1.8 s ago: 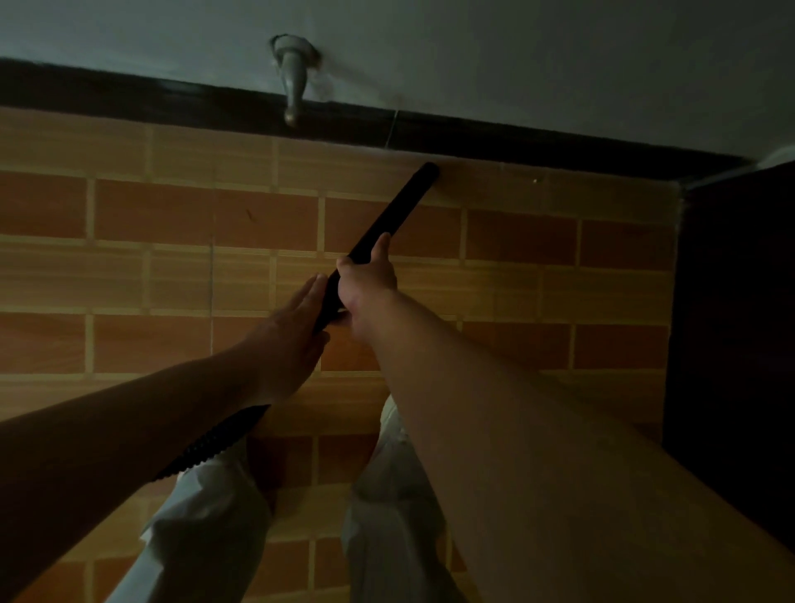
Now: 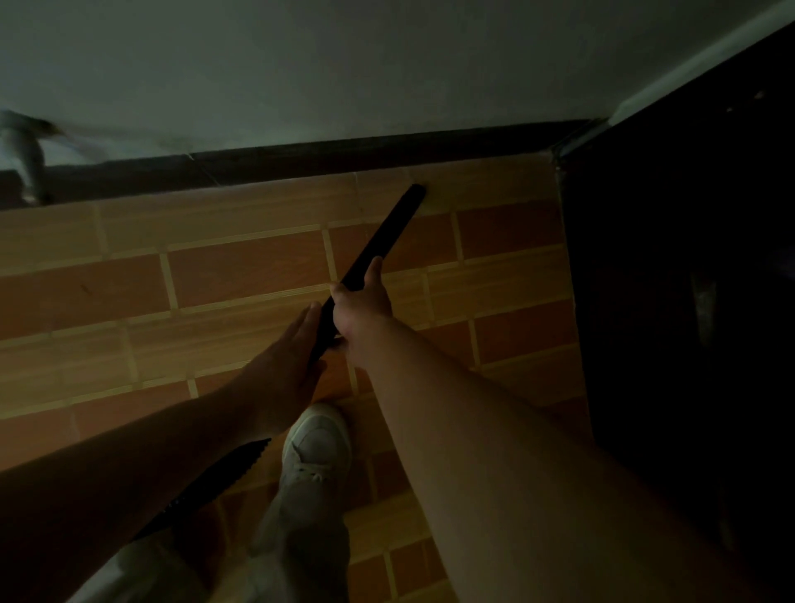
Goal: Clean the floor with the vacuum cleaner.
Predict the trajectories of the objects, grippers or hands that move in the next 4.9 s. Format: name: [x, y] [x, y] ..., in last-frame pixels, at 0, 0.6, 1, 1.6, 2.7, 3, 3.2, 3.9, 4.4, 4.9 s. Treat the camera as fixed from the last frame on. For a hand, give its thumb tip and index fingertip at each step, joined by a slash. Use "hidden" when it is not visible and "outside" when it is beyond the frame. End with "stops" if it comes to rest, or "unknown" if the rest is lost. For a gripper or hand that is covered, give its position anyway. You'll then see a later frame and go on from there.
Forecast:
black vacuum wand with hose: [350, 281] [375, 287] [421, 276] [466, 248] [417, 288] [346, 307] [308, 320] [237, 325] [202, 330] [158, 331]
right hand: [330, 290]/[381, 260] [360, 290]/[408, 264] [407, 278]/[448, 255] [457, 251]/[489, 231] [405, 291]/[437, 256] [337, 313]/[365, 270] [298, 321]/[326, 274] [214, 349]/[237, 280] [179, 360]/[190, 287] [146, 357]/[136, 286]

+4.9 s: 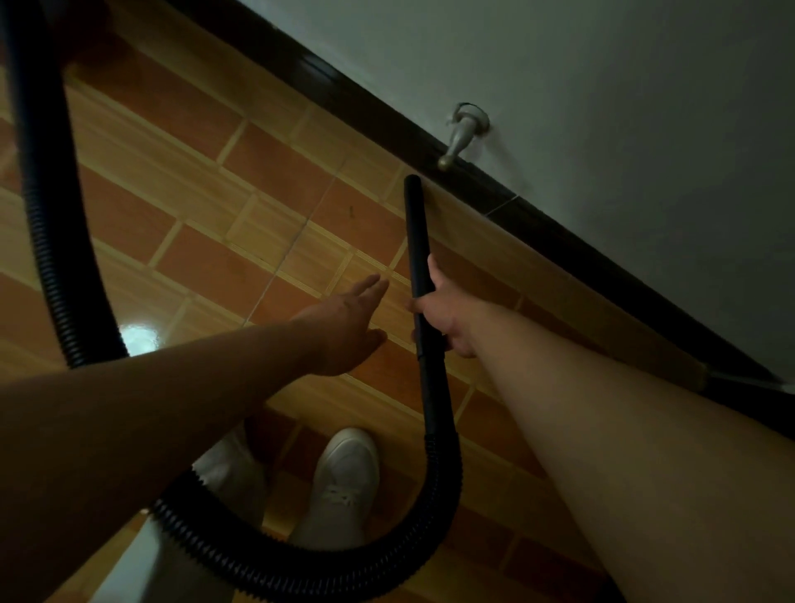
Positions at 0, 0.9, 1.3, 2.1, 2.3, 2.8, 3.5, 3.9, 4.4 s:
black vacuum wand with hose: [424, 293] [496, 341] [521, 368] [354, 307] [265, 236] hidden hidden hidden hidden
left hand: [387, 334]/[388, 274] [494, 398]/[491, 340] [513, 421]/[509, 360] [304, 328]/[285, 253] [187, 294]/[158, 198] unknown
right hand: [409, 305]/[430, 253] [482, 350]/[511, 312] [507, 366]/[544, 341] [319, 317]/[341, 306] [223, 262]/[271, 220] unknown

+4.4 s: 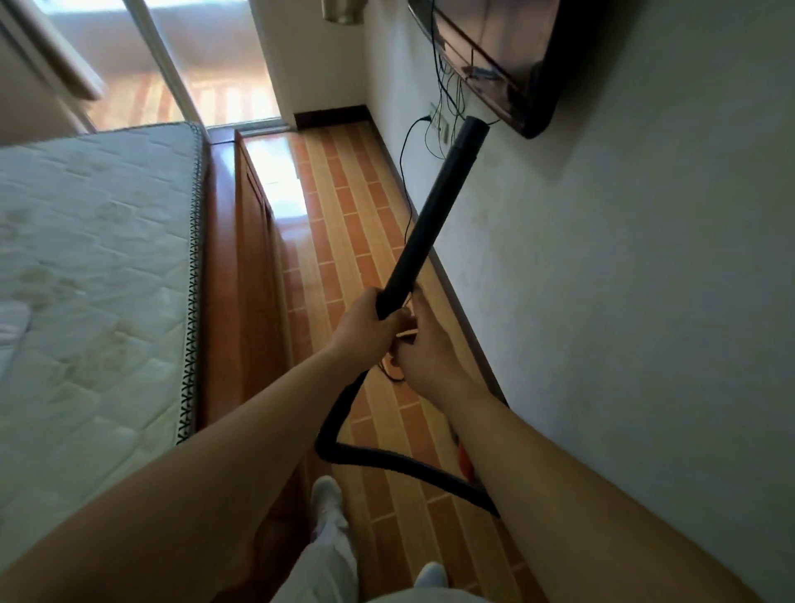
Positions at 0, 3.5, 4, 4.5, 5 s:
black vacuum wand with hose: [397, 288] [442, 349] [431, 327] [425, 314] [423, 317]
left hand: [409, 310]/[399, 301] [439, 349]/[440, 355] [432, 324]/[431, 329] [425, 311]/[425, 316] [422, 321]/[422, 323]

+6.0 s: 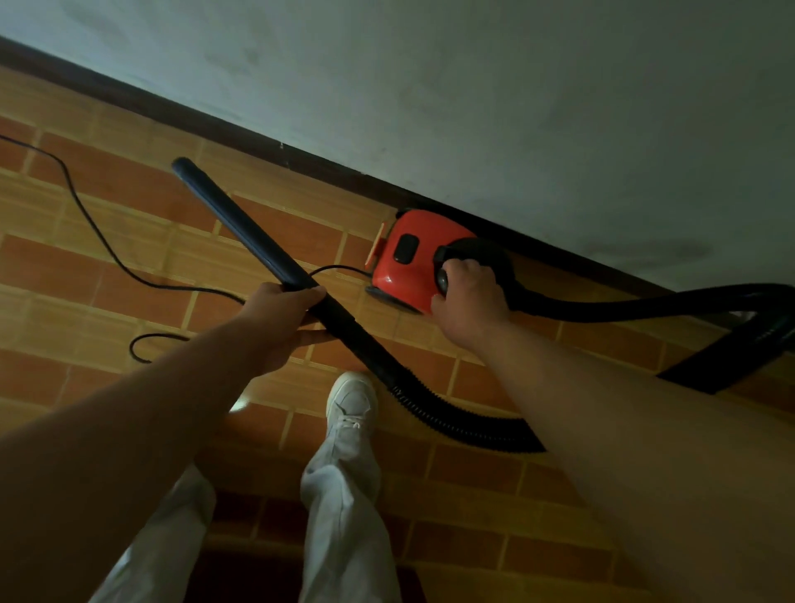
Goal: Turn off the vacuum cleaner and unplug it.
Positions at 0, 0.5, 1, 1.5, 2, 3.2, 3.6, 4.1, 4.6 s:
black vacuum wand with hose: [296, 277] [406, 285] [394, 316] [317, 396] [321, 406] [294, 392] [290, 390] [281, 397] [306, 422]
red canister vacuum cleaner: [431, 264] [432, 266] [430, 283] [409, 360] [394, 373] stops
left hand: [324, 296]/[324, 299] [382, 303]/[380, 306] [379, 323]/[379, 326] [342, 378]/[343, 379] [338, 393]/[339, 394] [328, 392]/[328, 394] [329, 391]/[327, 391] [323, 393]/[320, 393] [345, 403]/[342, 406]
right hand: [439, 295]/[448, 273] [463, 290]/[473, 248] [464, 314]/[460, 280] [444, 385]/[433, 351] [387, 390]/[380, 347] [385, 401]/[369, 361] [387, 407]/[364, 360] [379, 413]/[364, 356] [358, 398]/[365, 400]

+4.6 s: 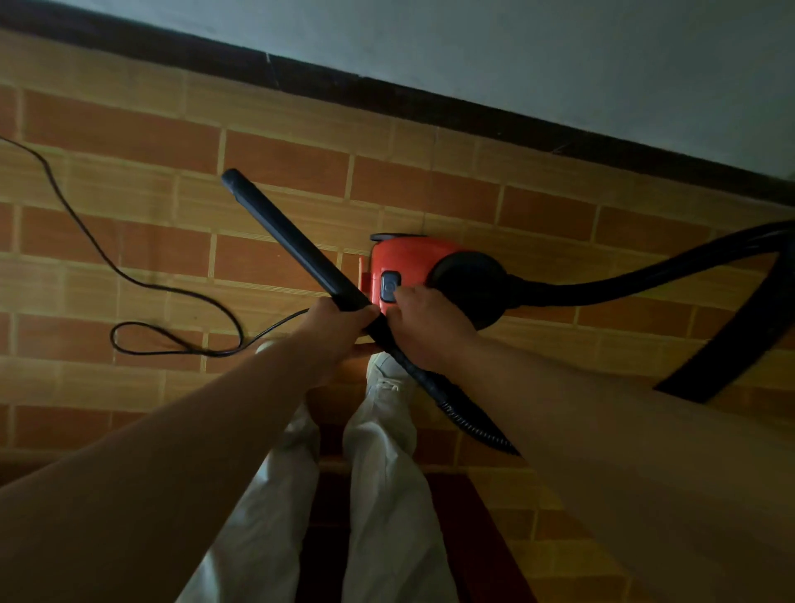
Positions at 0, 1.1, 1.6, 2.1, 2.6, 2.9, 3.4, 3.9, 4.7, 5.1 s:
black vacuum wand with hose: [342, 290] [413, 252] [382, 262] [380, 235] [367, 220] [318, 259] stops
left hand: [379, 311]/[377, 317] [414, 267]/[418, 264] [385, 271]/[390, 240] [347, 259]/[357, 215] [339, 249]/[338, 208] [306, 275]/[299, 217] unknown
right hand: [391, 305]/[398, 308] [481, 298]/[497, 287] [434, 280]/[437, 260] [419, 229]/[411, 209] [394, 214]/[382, 186] [372, 252]/[358, 213] unknown

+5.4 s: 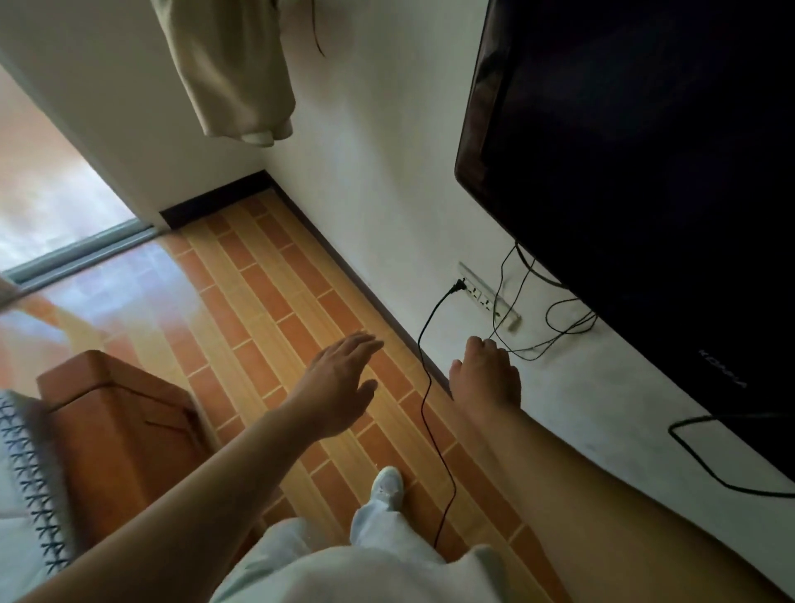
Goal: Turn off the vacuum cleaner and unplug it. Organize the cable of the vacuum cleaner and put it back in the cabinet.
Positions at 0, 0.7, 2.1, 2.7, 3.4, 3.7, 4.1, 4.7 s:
black power cord with plug: [425, 404] [425, 404] [418, 426] [447, 512] [492, 579] [461, 584] [424, 598] [409, 583]
left hand: [375, 379]/[381, 335] [393, 337]/[403, 312] [374, 336]/[387, 314] [423, 426]/[454, 403] outside [478, 579]/[505, 584] [431, 542]/[449, 550] [415, 494]/[430, 504]
right hand: [460, 358]/[470, 349] [444, 292]/[450, 302] [422, 307]/[415, 319] [496, 426]/[478, 435] outside outside [449, 598]/[440, 594] [421, 537]/[415, 537]

